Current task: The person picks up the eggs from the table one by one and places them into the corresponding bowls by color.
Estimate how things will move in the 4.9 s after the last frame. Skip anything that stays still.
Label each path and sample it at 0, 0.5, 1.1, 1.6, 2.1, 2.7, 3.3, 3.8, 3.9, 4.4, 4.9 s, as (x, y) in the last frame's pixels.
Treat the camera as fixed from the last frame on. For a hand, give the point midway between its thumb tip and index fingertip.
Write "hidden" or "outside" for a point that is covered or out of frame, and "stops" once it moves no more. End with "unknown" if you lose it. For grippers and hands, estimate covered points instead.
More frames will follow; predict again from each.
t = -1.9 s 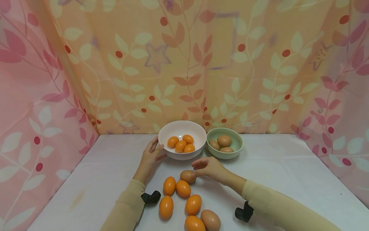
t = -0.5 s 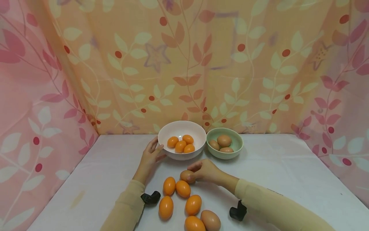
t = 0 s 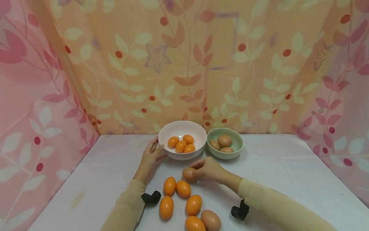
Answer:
brown egg: (190, 174) (199, 169) (210, 158) (218, 148) (222, 145) (220, 145) stops
right hand: (189, 173) (197, 167) (209, 156) (218, 146) (222, 140) (220, 141) (219, 142) (218, 145) (219, 145) (222, 143) (217, 160)

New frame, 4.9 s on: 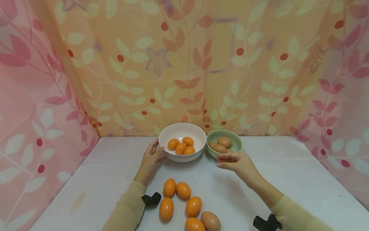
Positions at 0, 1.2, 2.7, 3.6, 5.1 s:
brown egg: (211, 222) (211, 222) (210, 222) (212, 214) (218, 164)
right hand: (217, 161) (209, 202) (209, 221) (211, 211) (217, 161)

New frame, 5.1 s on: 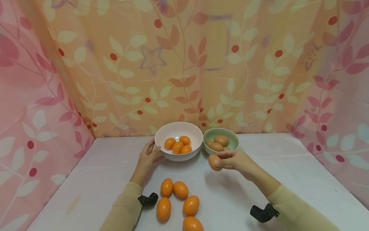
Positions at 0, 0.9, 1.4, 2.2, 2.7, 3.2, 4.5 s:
brown egg: (215, 162) (217, 140) (215, 137) (214, 132) (214, 131) (213, 133) (211, 136)
right hand: (214, 159) (216, 138) (215, 134) (214, 128) (213, 128) (212, 130) (209, 133)

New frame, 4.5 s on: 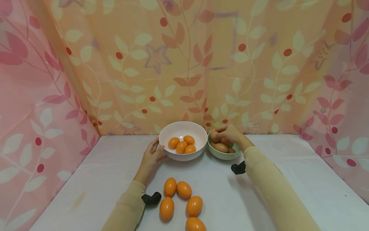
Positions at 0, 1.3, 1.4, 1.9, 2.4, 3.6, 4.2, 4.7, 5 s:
right hand: (214, 133) (215, 133) (215, 132) (216, 133) (215, 133) (219, 136) (212, 158) (205, 175) (202, 181)

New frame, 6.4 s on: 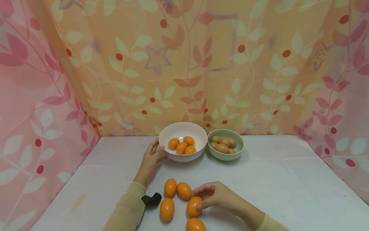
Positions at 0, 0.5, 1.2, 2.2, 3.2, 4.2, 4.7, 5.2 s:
orange egg: (194, 207) (195, 207) (196, 209) (196, 211) (198, 192) (189, 151) (184, 145) (181, 146)
right hand: (194, 202) (194, 205) (194, 207) (194, 209) (197, 191) (189, 148) (182, 142) (180, 143)

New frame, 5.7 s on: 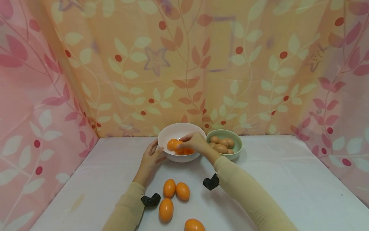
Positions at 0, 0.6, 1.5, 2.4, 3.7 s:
right hand: (177, 144) (177, 147) (177, 151) (180, 147) (184, 181)

